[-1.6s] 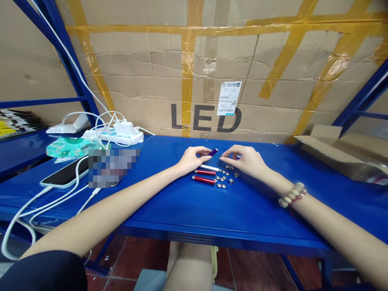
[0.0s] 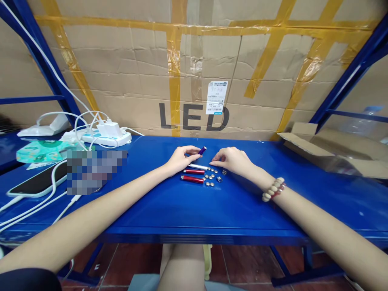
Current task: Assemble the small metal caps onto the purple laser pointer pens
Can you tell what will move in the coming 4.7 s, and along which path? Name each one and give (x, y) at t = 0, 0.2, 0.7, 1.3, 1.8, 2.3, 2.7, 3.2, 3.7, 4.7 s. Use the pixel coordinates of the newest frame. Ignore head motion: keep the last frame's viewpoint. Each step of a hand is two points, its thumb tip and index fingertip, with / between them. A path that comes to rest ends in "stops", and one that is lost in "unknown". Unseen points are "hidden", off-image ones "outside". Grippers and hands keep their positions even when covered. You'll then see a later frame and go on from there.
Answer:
small silver metal cap: hidden hidden hidden hidden hidden (219, 154) (211, 145) (210, 147) (210, 151) (211, 155)
silver button battery: (210, 164) (212, 163) (209, 161) (208, 148) hidden hidden hidden hidden hidden hidden
right hand: (211, 163)/(213, 163) (214, 163)/(214, 162) (212, 165)/(209, 163) (210, 150)/(207, 149) (212, 151)/(211, 147) (221, 154)/(221, 155) (214, 144)/(212, 145) (213, 146)/(210, 147) (212, 152)/(211, 153) (211, 154)/(212, 157)

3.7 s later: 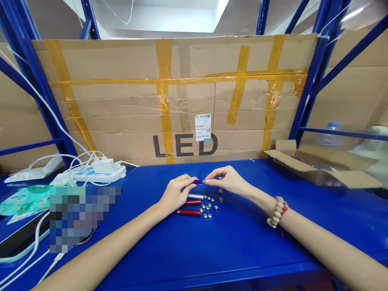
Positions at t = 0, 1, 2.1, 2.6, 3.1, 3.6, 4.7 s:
left hand: (195, 183)/(200, 180) (196, 186)/(203, 182) (198, 186)/(205, 182) (200, 184)/(204, 182) (201, 186)/(204, 187) (198, 187)/(200, 187) (202, 187)/(206, 187)
right hand: (205, 182)/(205, 182) (205, 184)/(206, 186) (203, 189)/(205, 190) (204, 185)/(204, 181) (205, 186)/(208, 185) (202, 186)/(205, 186) (205, 187)/(208, 184)

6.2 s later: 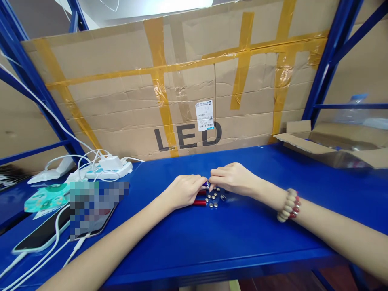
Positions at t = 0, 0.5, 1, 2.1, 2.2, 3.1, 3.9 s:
purple laser pointer pen: (205, 184) (205, 178) (203, 175) (203, 172) (204, 171) (203, 178) (201, 174)
small silver metal cap: (208, 184) hidden hidden hidden (207, 170) (206, 177) (205, 174)
left hand: (203, 184)/(201, 188) (201, 181)/(204, 180) (204, 177)/(205, 180) (204, 175)/(206, 175) (204, 174)/(207, 174) (202, 182)/(201, 183) (202, 177)/(202, 174)
right hand: (210, 183)/(215, 182) (207, 178)/(213, 185) (202, 172)/(212, 185) (203, 168)/(213, 181) (204, 172)/(212, 173) (213, 177)/(212, 183) (203, 173)/(209, 185)

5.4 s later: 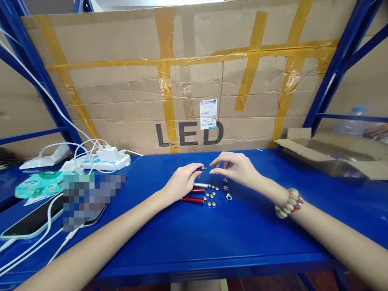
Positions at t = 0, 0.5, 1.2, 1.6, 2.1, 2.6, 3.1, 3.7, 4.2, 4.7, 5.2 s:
purple laser pointer pen: (199, 169) (203, 176) (202, 174) (201, 172) (203, 178) (202, 176) (202, 173) (203, 170) (205, 174) (189, 157) (200, 168)
small silver metal cap: (204, 168) (208, 175) (207, 173) (206, 171) (209, 178) (206, 175) (207, 172) (207, 169) (209, 174) (193, 155) (205, 168)
left hand: (201, 171)/(205, 167) (205, 178)/(208, 176) (202, 176)/(208, 173) (203, 174)/(208, 171) (206, 180)/(210, 179) (203, 178)/(203, 177) (203, 177)/(207, 174) (203, 173)/(208, 168) (206, 176)/(210, 175) (192, 158)/(195, 161) (203, 169)/(206, 172)
right hand: (209, 172)/(210, 166) (209, 175)/(211, 175) (205, 176)/(207, 178) (210, 174)/(209, 171) (214, 174)/(213, 176) (209, 173)/(210, 175) (205, 175)/(210, 179) (207, 171)/(211, 169) (212, 178)/(211, 172) (224, 150)/(221, 149) (212, 168)/(208, 164)

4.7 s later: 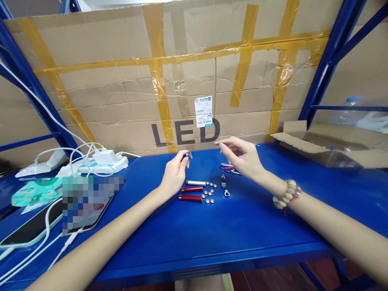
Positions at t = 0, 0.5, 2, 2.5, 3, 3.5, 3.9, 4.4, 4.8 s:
purple laser pointer pen: (185, 156) (197, 167) (201, 169) (201, 169) (202, 170) stops
small silver metal cap: (189, 154) (201, 166) (206, 168) (206, 169) (206, 170) (205, 172) (205, 170) (206, 175) (205, 172)
left hand: (188, 157)/(191, 159) (200, 167)/(203, 170) (202, 171)/(207, 171) (203, 173)/(207, 171) (203, 174)/(206, 173) (200, 175)/(204, 173) (201, 173)/(204, 169) (200, 178)/(206, 176) (199, 176)/(207, 170)
right hand: (219, 147)/(216, 146) (208, 166)/(205, 162) (208, 170)/(208, 168) (208, 170)/(209, 168) (208, 173)/(210, 170) (204, 173)/(207, 173) (205, 172)/(207, 172) (205, 177)/(208, 177) (204, 173)/(207, 177)

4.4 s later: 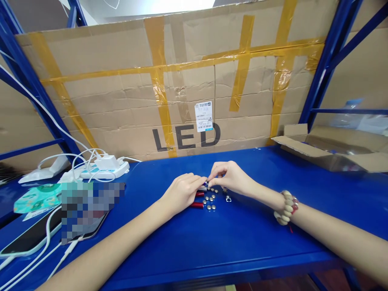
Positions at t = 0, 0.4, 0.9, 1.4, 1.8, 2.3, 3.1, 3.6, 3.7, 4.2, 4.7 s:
purple laser pointer pen: (204, 182) (204, 179) (205, 176) (198, 172) (197, 175) (191, 172) (193, 170) (198, 172) (198, 172) (201, 177) (203, 176)
small silver metal cap: (207, 181) (206, 178) (207, 175) (203, 171) (203, 172) (198, 168) (201, 167) (205, 172) (206, 171) (207, 175) (206, 174)
left hand: (201, 184)/(207, 182) (200, 182)/(208, 175) (196, 179)/(208, 174) (201, 174)/(205, 169) (202, 176)/(205, 173) (198, 170)/(200, 168) (200, 169)/(203, 168) (202, 174)/(206, 172) (202, 173)/(206, 172) (204, 178)/(208, 175) (202, 178)/(208, 172)
right hand: (206, 183)/(209, 183) (205, 179)/(208, 183) (203, 181)/(211, 185) (205, 170)/(207, 177) (204, 175)/(206, 172) (220, 175)/(221, 174) (211, 170)/(211, 168) (208, 174)/(208, 173) (208, 171)/(209, 172) (208, 176)/(209, 176) (204, 179)/(209, 181)

